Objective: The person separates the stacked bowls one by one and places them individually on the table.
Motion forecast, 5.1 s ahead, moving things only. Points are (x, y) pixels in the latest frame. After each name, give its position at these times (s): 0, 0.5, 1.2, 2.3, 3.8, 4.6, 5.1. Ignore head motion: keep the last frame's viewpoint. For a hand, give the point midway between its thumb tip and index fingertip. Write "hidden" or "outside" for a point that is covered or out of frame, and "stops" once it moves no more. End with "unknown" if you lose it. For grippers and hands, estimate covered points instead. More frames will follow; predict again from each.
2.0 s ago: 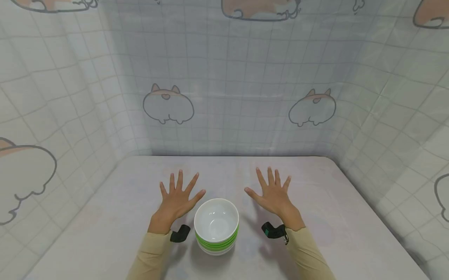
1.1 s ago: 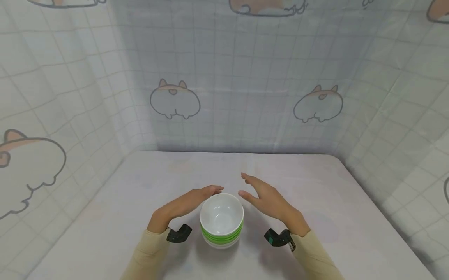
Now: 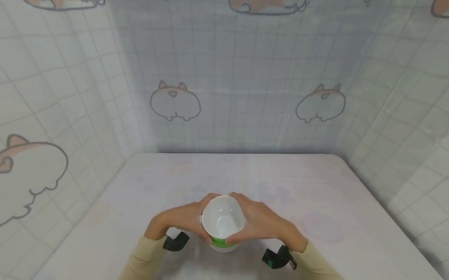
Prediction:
white bowl: (223, 217) (224, 215) (241, 195) (265, 181) (266, 184) (274, 181) (274, 181)
right hand: (221, 219) (220, 217) (237, 197) (259, 183) (266, 183) (246, 187) (226, 216)

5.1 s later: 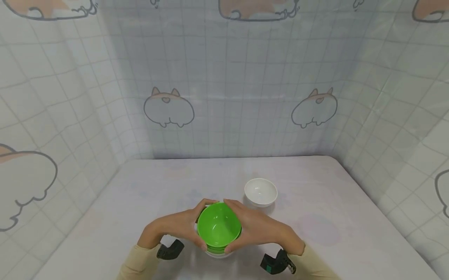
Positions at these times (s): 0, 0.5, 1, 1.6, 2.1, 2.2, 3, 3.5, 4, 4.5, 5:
green bowl: (219, 225) (219, 226) (218, 225) (218, 225) (218, 224) (219, 225) (223, 218) (238, 201) (260, 186) (273, 182) (281, 181)
right hand: (216, 226) (214, 231) (214, 231) (214, 230) (214, 229) (214, 230) (217, 223) (235, 204) (258, 186) (269, 183) (276, 184)

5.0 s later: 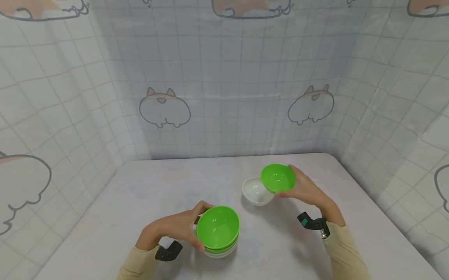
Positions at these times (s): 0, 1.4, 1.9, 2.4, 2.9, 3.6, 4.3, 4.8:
green bowl: (278, 179) (289, 186) stops
right hand: (273, 181) (287, 188) (288, 190) (290, 188) (282, 176) (229, 207) (212, 227) (209, 230)

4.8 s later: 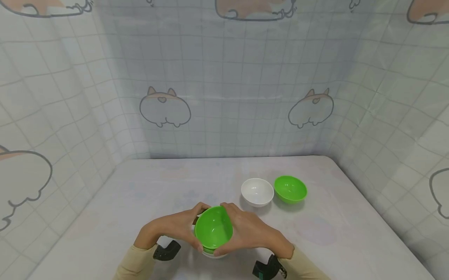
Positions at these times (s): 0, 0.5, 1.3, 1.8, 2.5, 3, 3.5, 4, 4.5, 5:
green bowl: (214, 227) (213, 227) (214, 227) (223, 216) (255, 214) (260, 222) (261, 225) stops
right hand: (209, 231) (208, 232) (208, 232) (217, 223) (251, 216) (255, 224) (256, 228) stops

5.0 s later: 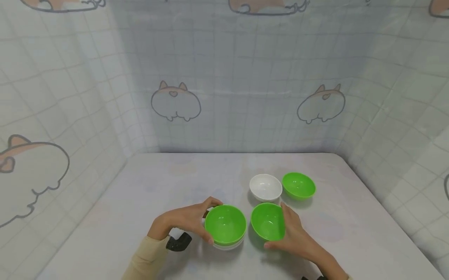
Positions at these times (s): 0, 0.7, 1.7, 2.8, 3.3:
green bowl: (226, 224) (226, 224) (218, 228) (242, 206) (276, 198)
right hand: (268, 223) (237, 228) (214, 230) (238, 208) (270, 201)

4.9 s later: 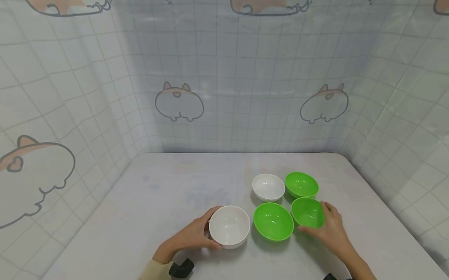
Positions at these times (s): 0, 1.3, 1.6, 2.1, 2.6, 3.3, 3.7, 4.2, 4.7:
white bowl: (229, 226) (229, 226) (229, 226) (229, 226) (229, 226) (229, 226) (225, 225) (226, 225) (230, 214)
right hand: (307, 217) (308, 217) (309, 217) (297, 205) (246, 217) (218, 225) (218, 226) (218, 226) (225, 216)

